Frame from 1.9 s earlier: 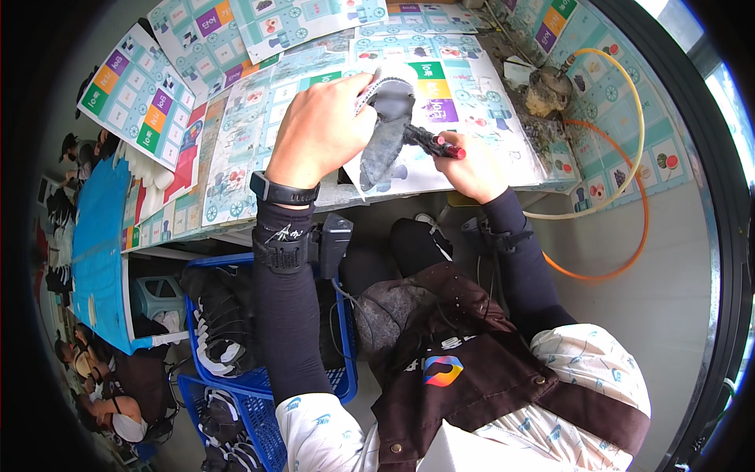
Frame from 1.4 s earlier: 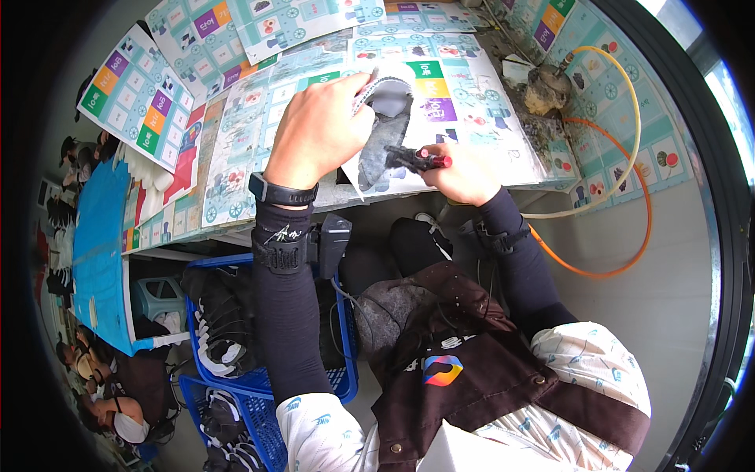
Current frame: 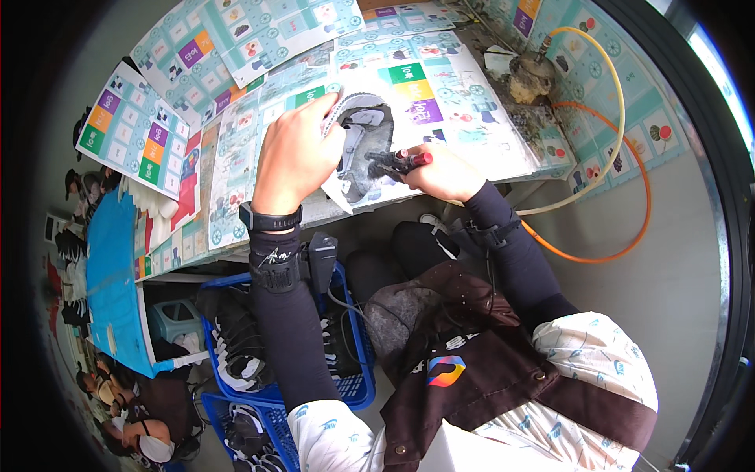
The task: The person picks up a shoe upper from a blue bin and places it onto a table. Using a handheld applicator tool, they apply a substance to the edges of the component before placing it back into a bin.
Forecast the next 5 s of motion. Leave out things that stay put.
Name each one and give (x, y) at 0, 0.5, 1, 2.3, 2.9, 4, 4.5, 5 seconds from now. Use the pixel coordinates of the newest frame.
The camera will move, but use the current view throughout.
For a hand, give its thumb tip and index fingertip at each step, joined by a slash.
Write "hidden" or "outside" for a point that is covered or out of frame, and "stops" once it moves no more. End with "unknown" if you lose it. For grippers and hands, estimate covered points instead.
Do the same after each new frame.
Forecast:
grey and black shoe upper: (362, 146) (363, 145) (366, 144) (160, 302) hidden hidden hidden hidden
spray gun with red knob: (399, 164) (393, 173) (402, 163) (466, 129) (469, 136) stops
left hand: (335, 120)/(337, 93) (334, 120)/(335, 91) (336, 120)/(337, 91) (168, 319)/(147, 302) (291, 268)/(286, 253) (351, 273)/(353, 263) (359, 273)/(362, 263) (362, 276)/(366, 266)
right hand: (412, 179)/(409, 176) (410, 187)/(413, 186) (412, 180)/(412, 180) (467, 127)/(473, 117) (524, 54)/(534, 52) (534, 47)/(547, 49) (535, 39)/(551, 44) (546, 50)/(559, 56)

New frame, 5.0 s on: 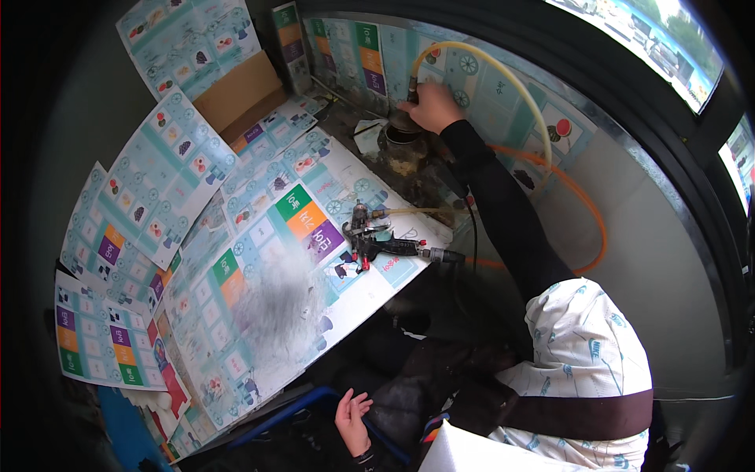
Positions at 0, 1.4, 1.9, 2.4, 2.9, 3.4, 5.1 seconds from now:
metal pot lid with yellow hose: (408, 113) (409, 126) (389, 100) (394, 82) (394, 86) (389, 109) hidden
left hand: (354, 399)/(353, 388) (354, 402)/(354, 390) (350, 407)/(349, 396) (345, 410)/(345, 398) (339, 412)/(338, 400) (341, 413)/(340, 401) (348, 461)/(344, 460)
right hand: (405, 107)/(421, 102) (396, 99)/(406, 91) (390, 77)/(401, 68) (389, 60)/(404, 54) (387, 68)/(404, 57) (387, 83)/(398, 70) (405, 250)/(393, 218)

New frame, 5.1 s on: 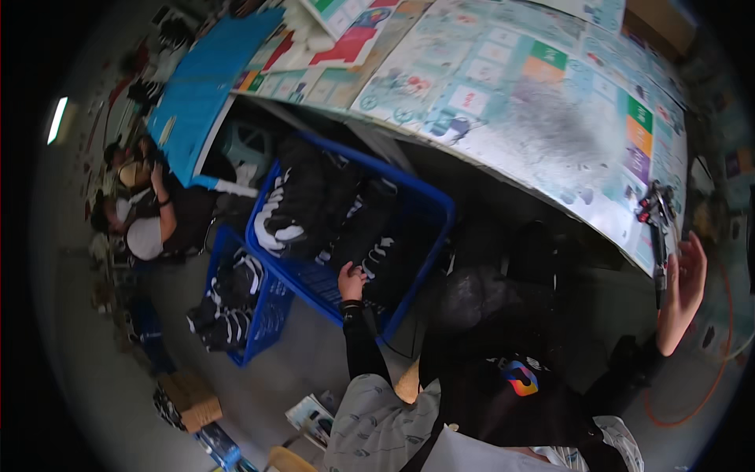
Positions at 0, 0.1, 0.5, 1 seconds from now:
left hand: (356, 265)/(353, 260) (351, 304)/(349, 302) (387, 245)/(380, 239) (378, 200)/(378, 204)
right hand: (675, 245)/(690, 224) (613, 250)/(621, 225) (527, 263)/(525, 245) (520, 264)/(519, 252)

